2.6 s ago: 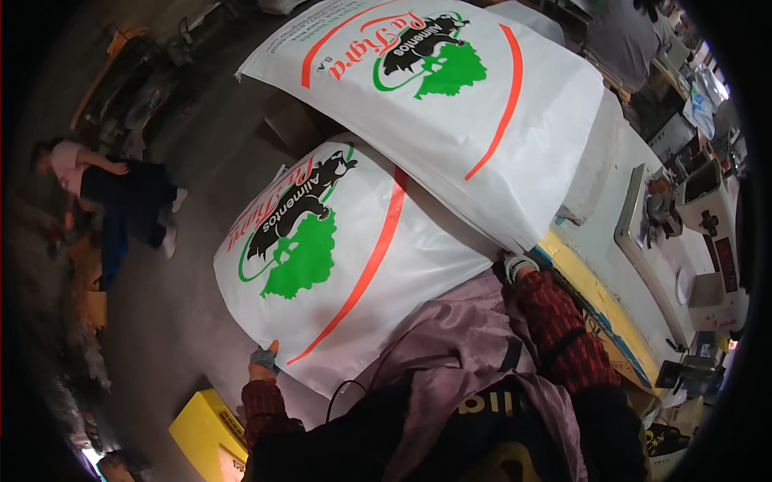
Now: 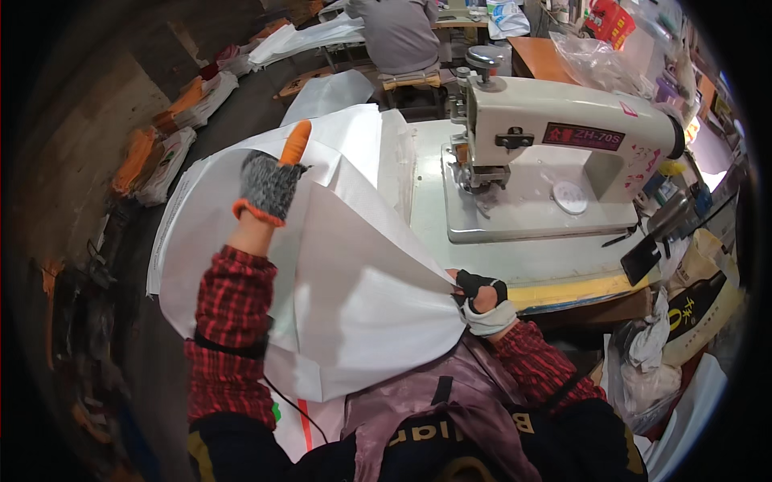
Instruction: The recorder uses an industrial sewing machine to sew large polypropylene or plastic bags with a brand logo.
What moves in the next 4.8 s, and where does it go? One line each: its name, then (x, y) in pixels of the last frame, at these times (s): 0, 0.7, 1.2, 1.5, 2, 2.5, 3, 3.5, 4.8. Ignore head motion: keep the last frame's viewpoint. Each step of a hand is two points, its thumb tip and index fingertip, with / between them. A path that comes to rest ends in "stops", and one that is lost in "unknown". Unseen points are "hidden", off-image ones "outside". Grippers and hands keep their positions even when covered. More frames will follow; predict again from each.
white woven bag with printed logo: (320, 271) (383, 279) (380, 257) (360, 228) (371, 231) (358, 220) (361, 223) (364, 218) (367, 239)
left hand: (299, 153)/(297, 144) (452, 175)/(435, 174) (406, 203)/(388, 204) (402, 302)/(395, 288) (383, 246)/(383, 237) (410, 362)/(412, 353) (453, 383)/(455, 377) (429, 337)/(428, 330) (454, 381)/(461, 376)
right hand: (455, 288)/(447, 275) (483, 339)/(480, 326) (467, 307)/(471, 287) (468, 260)/(474, 232) (469, 293)/(478, 260) (455, 277)/(467, 242) (459, 291)/(471, 255) (464, 247)/(475, 221) (465, 267)/(472, 260)

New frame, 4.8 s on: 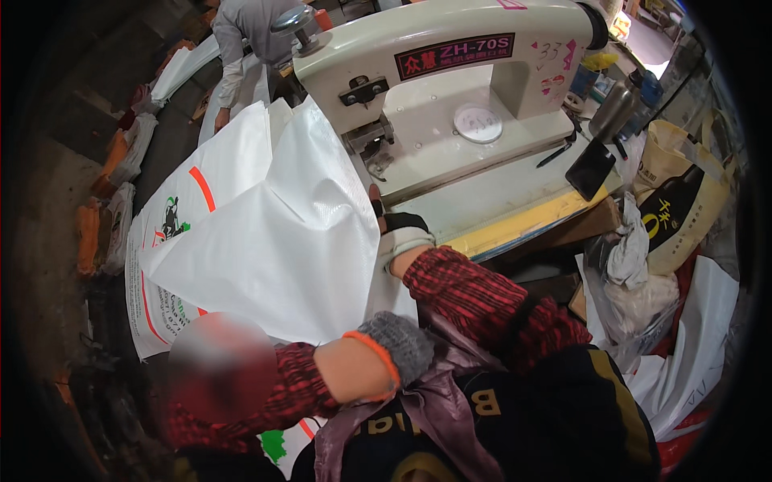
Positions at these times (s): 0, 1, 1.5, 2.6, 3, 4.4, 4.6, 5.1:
white woven bag with printed logo: (283, 241) (270, 228) (205, 162) (115, 341) (164, 406) (279, 404) (282, 405) (290, 418)
left hand: (392, 369)/(402, 360) (389, 335)/(386, 330) (333, 176)/(326, 171) (240, 342)/(244, 334) outside (366, 474)/(349, 473) (387, 454)/(374, 448) (262, 268)/(240, 251)
right hand: (372, 242)/(382, 229) (379, 235)/(386, 233) (371, 200)/(378, 222) outside (263, 72)/(261, 48) (331, 308)/(333, 297) (321, 311)/(322, 299) (361, 320)/(354, 303)

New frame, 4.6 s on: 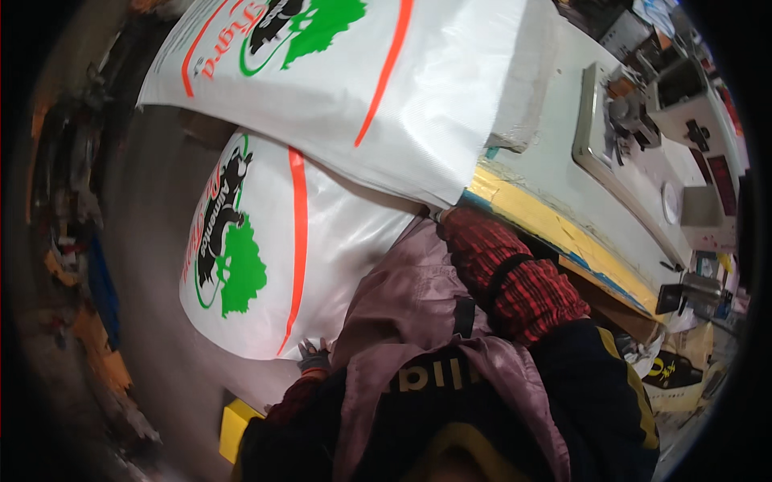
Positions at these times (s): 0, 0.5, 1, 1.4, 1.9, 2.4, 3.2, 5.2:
white woven bag with printed logo: (289, 247) (405, 304) stops
white woven bag with printed logo: (350, 72) (350, 72) (387, 52) (389, 62) (390, 70) (419, 90) (477, 139) (482, 87)
left hand: (327, 353)/(319, 339) (466, 106)/(466, 67) (469, 103)/(461, 102) outside outside outside unknown
right hand: (417, 185)/(423, 174) (452, 228)/(462, 209) (524, 166)/(525, 152) (534, 152)/(551, 142) (529, 100)/(554, 78) (553, 169)/(557, 155) (575, 230)/(578, 212) (590, 186)/(604, 157)

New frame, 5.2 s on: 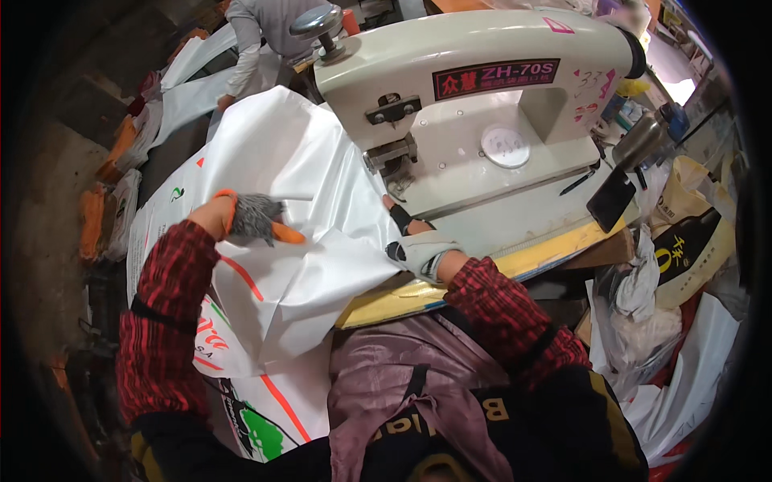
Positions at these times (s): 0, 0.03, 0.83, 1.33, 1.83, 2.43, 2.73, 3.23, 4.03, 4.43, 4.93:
white woven bag with printed logo: (296, 235) (297, 239) (272, 259) (287, 255) (286, 250) (286, 252) (282, 252) (288, 248) (284, 259) (281, 286) (278, 298)
left hand: (286, 247)/(267, 228) (298, 265)/(289, 242) (321, 240)/(313, 219) (394, 398)/(401, 379) (395, 384)/(396, 375) (396, 379)/(387, 366) (407, 378)/(400, 367) (412, 384)/(409, 378) (381, 404)/(376, 397) (411, 417)/(400, 407) (381, 435)/(379, 420)
right hand: (395, 241)/(397, 199) (398, 242)/(400, 200) (403, 240)/(396, 221) (393, 290)/(393, 265) (379, 234)/(383, 221) (386, 263)/(388, 241) (390, 261)/(392, 235) (397, 289)/(399, 271) (386, 307)/(381, 271) (391, 273)/(384, 261) (397, 299)/(413, 282)

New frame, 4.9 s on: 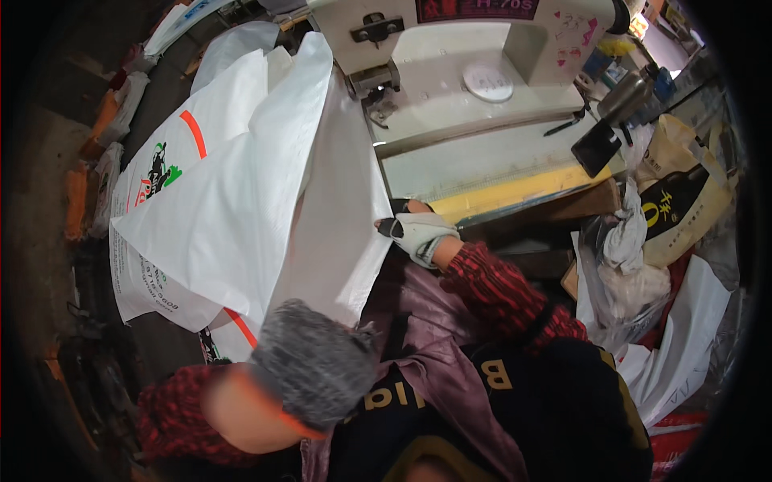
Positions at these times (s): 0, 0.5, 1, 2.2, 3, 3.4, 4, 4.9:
white woven bag with printed logo: (259, 217) (245, 88) (160, 87) (94, 352) (228, 389) (249, 376) (255, 364) (240, 388)
white woven bag with printed logo: (181, 145) (181, 145) (181, 145) (181, 145) (181, 145) (181, 145) (181, 145) (188, 194)
left hand: (365, 366)/(362, 349) (377, 201)/(383, 190) (230, 138)/(234, 131) (145, 388)/(147, 391) (288, 451)/(289, 448) (375, 437)/(363, 435) (362, 421)/(353, 416) (247, 154)/(244, 158)
right hand: (383, 227)/(400, 214) (385, 175)/(388, 180) (385, 169)/(385, 164) outside (331, 280)/(326, 271) (333, 260)/(338, 251) (321, 267)/(326, 259) (351, 299)/(350, 292)

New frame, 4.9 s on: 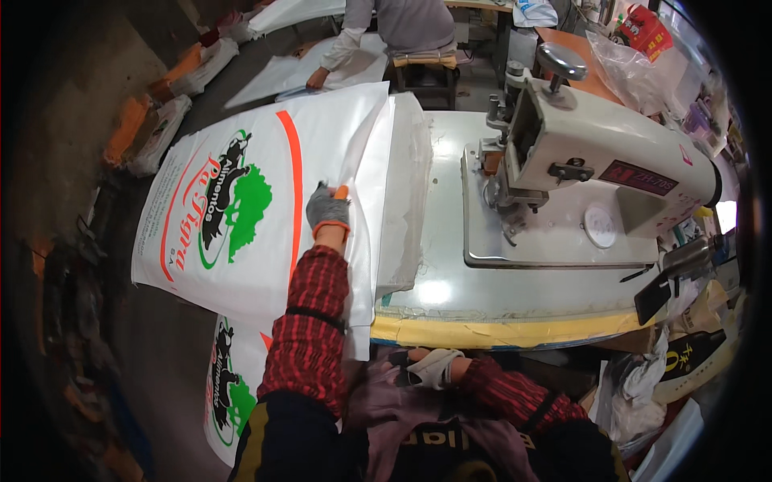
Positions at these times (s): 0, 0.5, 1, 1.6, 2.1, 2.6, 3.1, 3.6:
white woven bag with printed logo: (265, 211) (302, 248) (320, 282) (322, 288) (372, 289) (401, 279) (384, 226) (406, 245)
left hand: (343, 194)/(337, 196) (337, 293)/(326, 296) (197, 242)/(191, 236) (349, 202)/(326, 164) (440, 146)/(431, 147) (444, 205)/(437, 208) (407, 322)/(415, 305) (422, 387)/(410, 375)
right hand: (406, 377)/(404, 368) (412, 265)/(403, 266) (436, 326)/(448, 304) (469, 305)/(467, 289) (449, 363)/(455, 348) (482, 376)/(484, 359) (487, 279)/(495, 243) (474, 311)/(482, 278)

